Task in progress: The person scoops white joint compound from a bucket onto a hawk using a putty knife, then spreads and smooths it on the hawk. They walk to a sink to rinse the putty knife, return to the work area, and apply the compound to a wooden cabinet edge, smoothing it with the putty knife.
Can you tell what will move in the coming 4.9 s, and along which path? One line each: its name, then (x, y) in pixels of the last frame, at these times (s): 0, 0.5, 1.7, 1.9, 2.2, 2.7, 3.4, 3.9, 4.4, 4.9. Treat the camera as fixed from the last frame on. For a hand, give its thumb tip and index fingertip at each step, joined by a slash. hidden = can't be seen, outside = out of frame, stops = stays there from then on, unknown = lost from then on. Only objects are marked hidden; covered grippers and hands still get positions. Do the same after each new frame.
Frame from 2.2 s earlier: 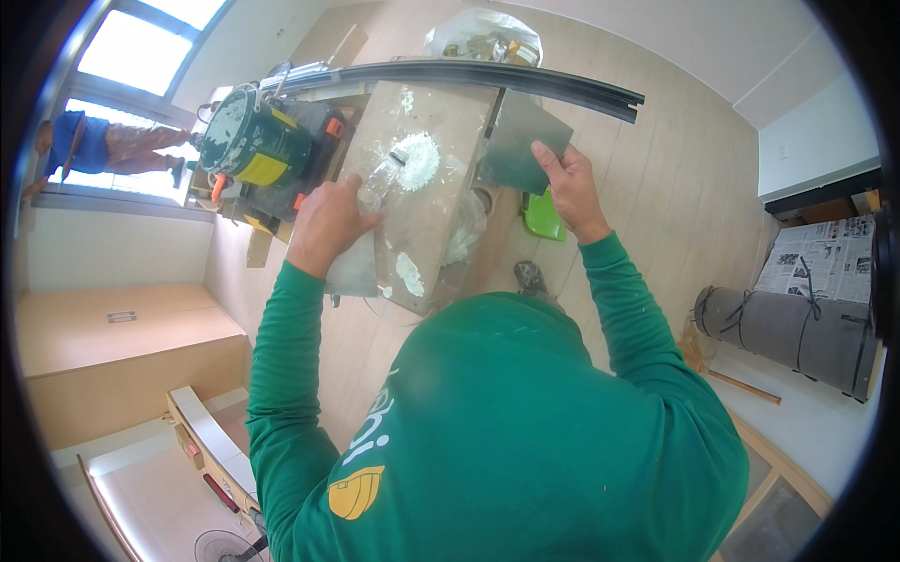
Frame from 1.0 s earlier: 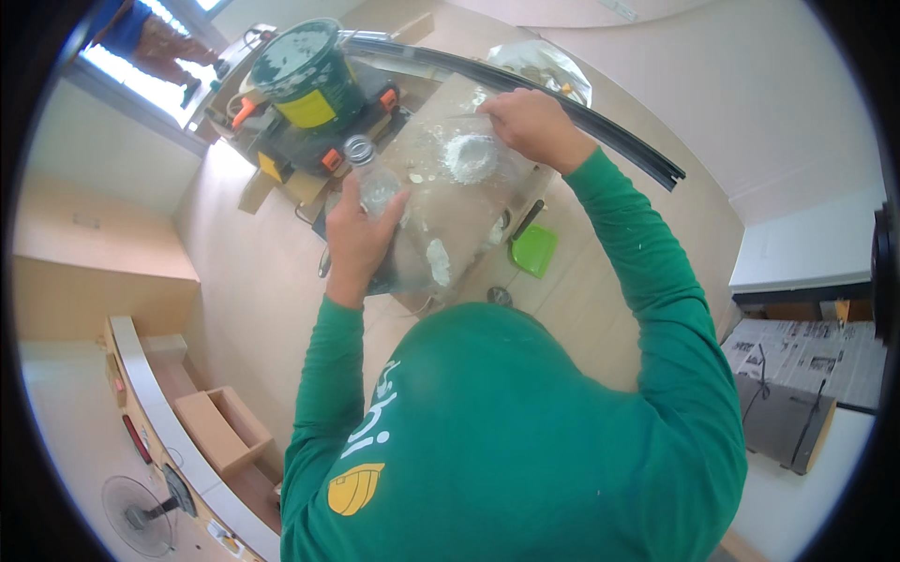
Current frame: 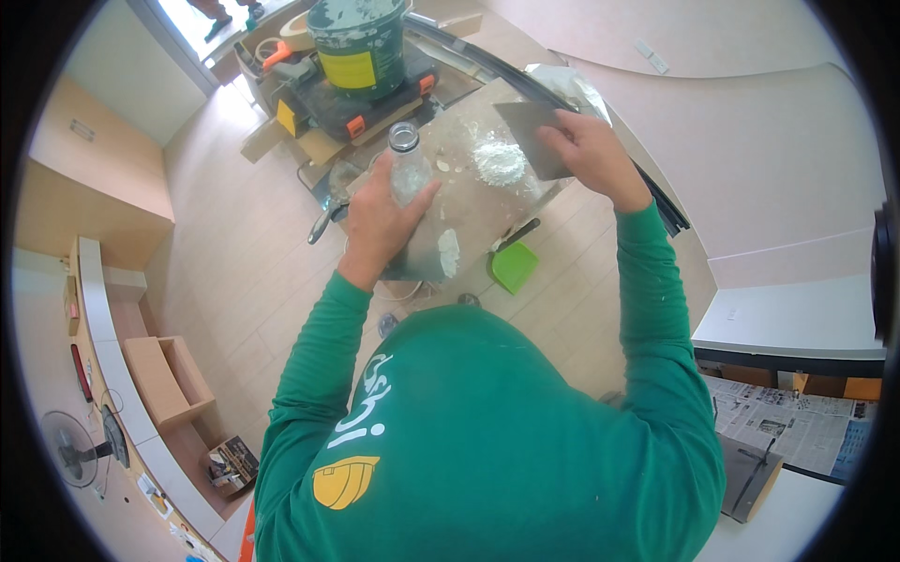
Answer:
clear plastic bottle: (408, 167) (410, 165) (411, 166) (413, 166) (414, 164) (419, 159) (461, 158) (460, 161) (465, 159) (411, 131)
rectangular metal scraper blade: (534, 138) (553, 172) (563, 171) (543, 202) (527, 198) (553, 203) (570, 220) (566, 225) (562, 221) (558, 170)
rectangular metal scraper blade: (415, 253) (415, 253) (415, 253) (417, 253) (416, 254) (414, 254) (395, 227) (393, 224) (395, 222) (387, 229)
left hand: (435, 185)/(399, 160) (435, 188)/(397, 155) (434, 189)/(397, 152) (435, 185)/(401, 159) (437, 188)/(401, 155) (441, 183)/(410, 148) (452, 191)/(440, 157) (450, 193)/(439, 160) (452, 189)/(441, 153) (433, 162)/(407, 127)
right hand: (551, 133)/(550, 128) (564, 160)/(558, 168) (578, 159)/(571, 156) (567, 192)/(562, 199) (557, 195)/(542, 199) (581, 202)/(571, 206) (593, 211)/(584, 208) (589, 214)/(577, 211) (583, 211)/(571, 205) (567, 159)/(561, 154)

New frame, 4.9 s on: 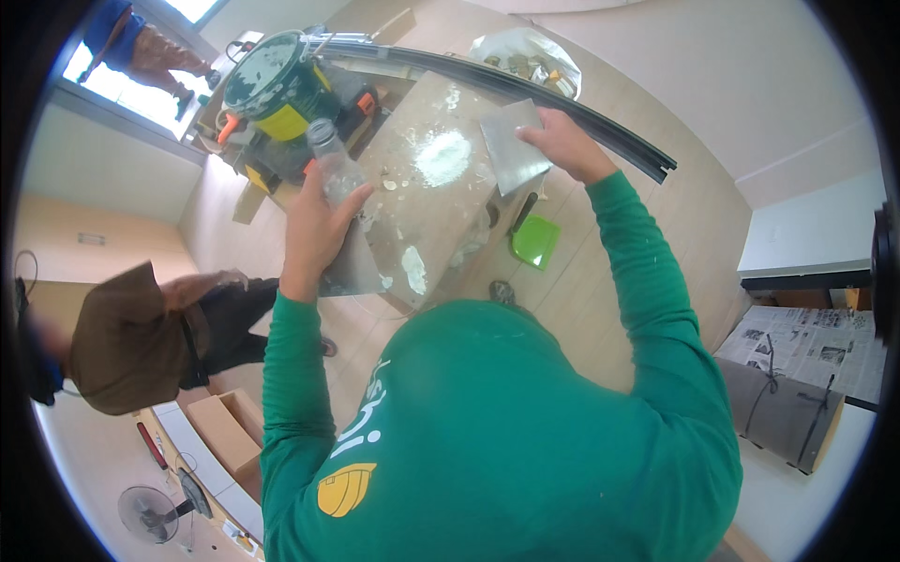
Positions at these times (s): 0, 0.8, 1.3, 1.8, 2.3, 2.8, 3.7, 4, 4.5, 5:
clear plastic bottle: (339, 169) (337, 191) (340, 193) (345, 195) (337, 184) (346, 183) (384, 174) stops
rectangular metal scraper blade: (515, 145) (488, 118) (499, 124) (467, 155) (436, 166) (431, 175) (479, 141) (492, 150) stops
rectangular metal scraper blade: (349, 267) (368, 278) (367, 278) (369, 280) (355, 280) (330, 288) (332, 262) stops
left hand: (368, 190)/(338, 165) (366, 207)/(329, 183) (367, 209)/(329, 182) (368, 208)/(331, 187) (363, 202)/(328, 171) (360, 218)/(333, 182) (374, 211)/(358, 178) (375, 211)/(359, 177) (376, 210)/(358, 180) (374, 210)/(356, 186)
right hand: (518, 131)/(514, 126) (479, 105)/(480, 94) (499, 110)/(493, 105) (460, 134)/(462, 126) (444, 162)/(440, 161) (463, 165)/(450, 162) (483, 124)/(483, 129) (496, 127)/(490, 132) (500, 131)/(493, 137) unknown

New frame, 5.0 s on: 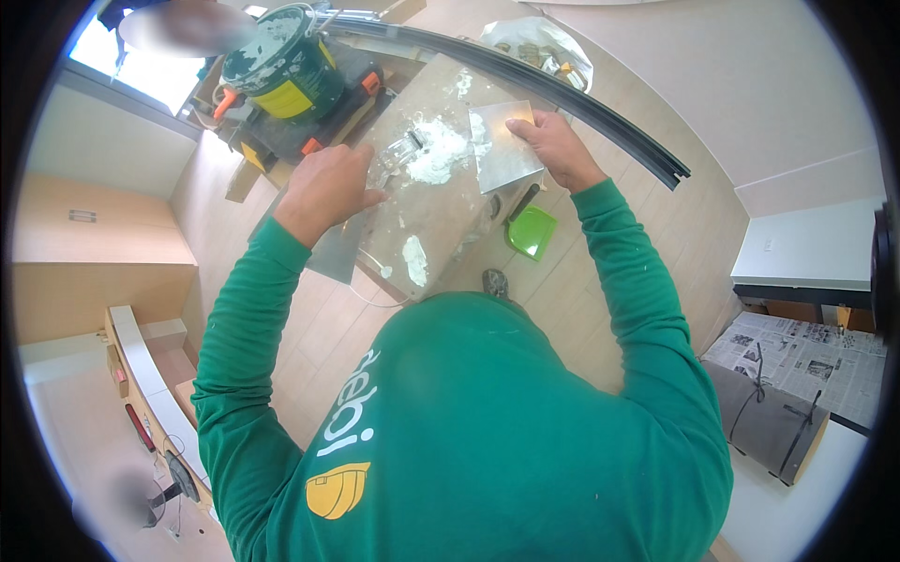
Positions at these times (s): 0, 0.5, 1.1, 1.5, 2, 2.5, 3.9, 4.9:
clear plastic bottle: (390, 159) (358, 138) (305, 204) (299, 202) (303, 208) (231, 214) (321, 200) (320, 187)
rectangular metal scraper blade: (499, 143) (493, 143) (467, 100) (435, 122) (448, 145) (461, 156) (459, 139) (479, 128)
rectangular metal scraper blade: (330, 247) (334, 247) (363, 279) (365, 274) (367, 278) (305, 279) (344, 247) (344, 268)
left hand: (375, 195)/(357, 169) (375, 174)/(346, 138) (353, 205)/(316, 191) (355, 204)/(317, 188) (363, 207)/(318, 188) (295, 201)/(262, 189) (351, 208)/(330, 180) (321, 255)/(336, 246)

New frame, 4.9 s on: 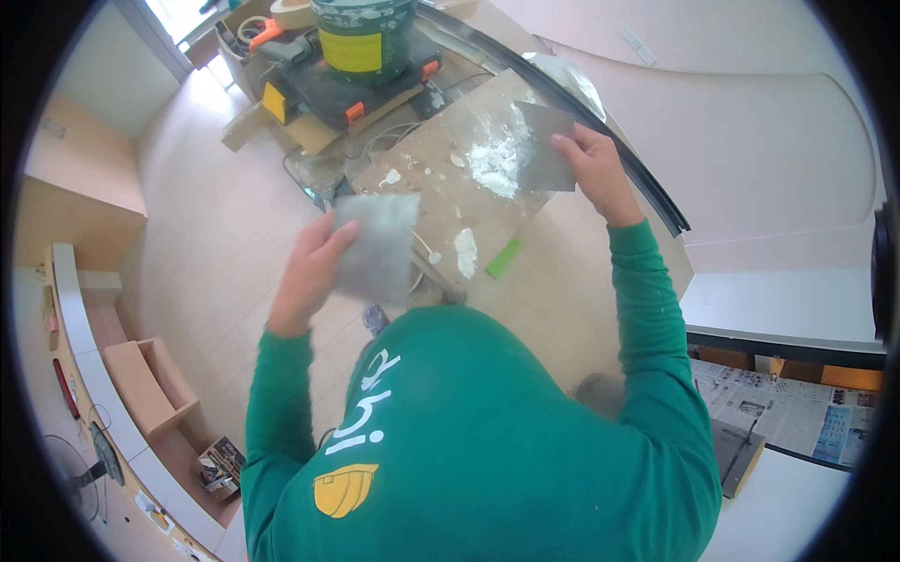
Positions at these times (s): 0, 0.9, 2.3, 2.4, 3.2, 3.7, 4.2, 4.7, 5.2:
rectangular metal scraper blade: (543, 148) (549, 169) (545, 181) (544, 184) (534, 180) (545, 190) (536, 137) (507, 161) (507, 159)
rectangular metal scraper blade: (374, 246) (421, 187) (507, 129) (504, 128) (475, 157) (440, 199) (438, 191) stops
left hand: (355, 226)/(367, 221) (409, 164)/(406, 163) (513, 114)/(499, 113) (509, 115)/(495, 114) (464, 142)/(471, 142) (423, 182)/(431, 180) (418, 184)/(428, 169) stops
right hand: (557, 140)/(548, 138) (564, 155)/(551, 156) (562, 181)/(552, 181) (562, 185)/(552, 184) (553, 183)/(543, 181) (564, 188)/(557, 183) (545, 132)/(545, 132) (526, 178)/(518, 169) (531, 162)/(529, 160)

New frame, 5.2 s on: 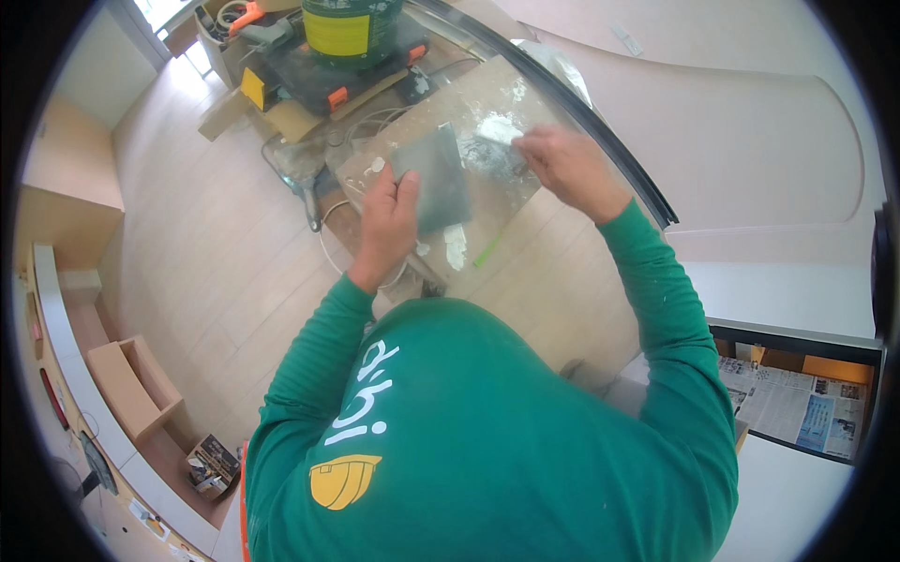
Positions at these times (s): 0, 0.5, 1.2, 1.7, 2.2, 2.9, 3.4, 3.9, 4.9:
rectangular metal scraper blade: (501, 149) (527, 133) (519, 131) (513, 141) (512, 172) (526, 109) (504, 143) (501, 134) (527, 119)
right hand: (526, 153)/(523, 151) (544, 135)/(543, 140) (532, 110)/(526, 118) (517, 174)/(502, 147) (532, 183)/(517, 171) (534, 103)/(530, 101) (523, 139)/(514, 129) (533, 146)/(513, 127) (529, 111)/(532, 109)

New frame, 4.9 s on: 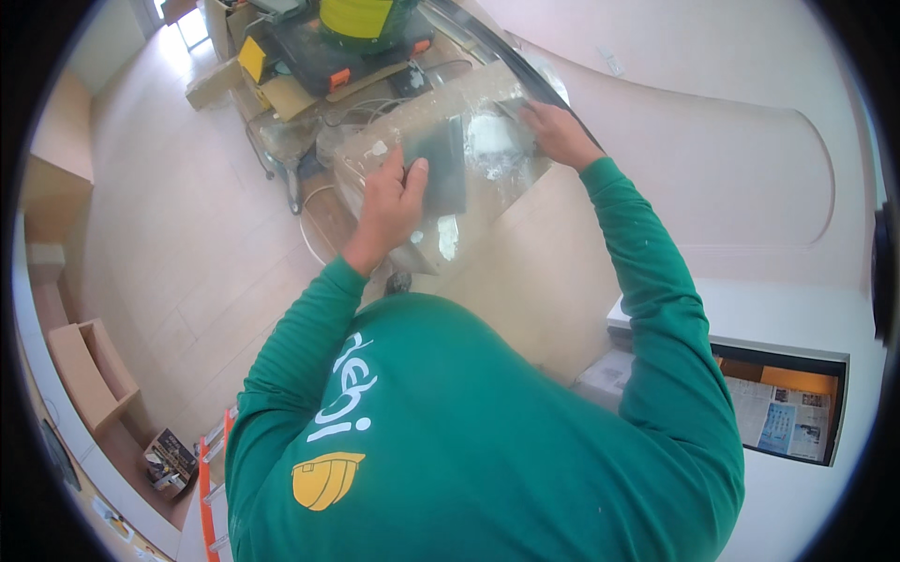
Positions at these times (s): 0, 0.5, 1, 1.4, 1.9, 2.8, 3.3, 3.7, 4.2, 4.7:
rectangular metal scraper blade: (517, 121) (505, 180) (508, 139) (536, 163) (507, 162) (529, 198) (515, 190) (522, 230) (527, 126) (506, 179)
rectangular metal scraper blade: (432, 167) (423, 158) (466, 141) (476, 141) (484, 176) (463, 152) (467, 133) (412, 124) (407, 145) (385, 150)
left hand: (421, 162)/(417, 148) (406, 155)/(412, 143) (449, 121)/(469, 119) (448, 121)/(463, 119) (467, 151)/(460, 158) (440, 134)/(458, 138) (434, 111)/(444, 110) (372, 109)/(391, 104) (368, 130)/(385, 127) (343, 141)/(360, 128)
right hand: (521, 113)/(523, 113) (519, 168)/(513, 160) (535, 185)/(527, 152) (558, 191)/(544, 167) (517, 177)/(513, 159) (539, 154)/(522, 164) (529, 193)/(524, 188) (545, 224)/(539, 214) (542, 117)/(542, 111) (514, 188)/(501, 166)

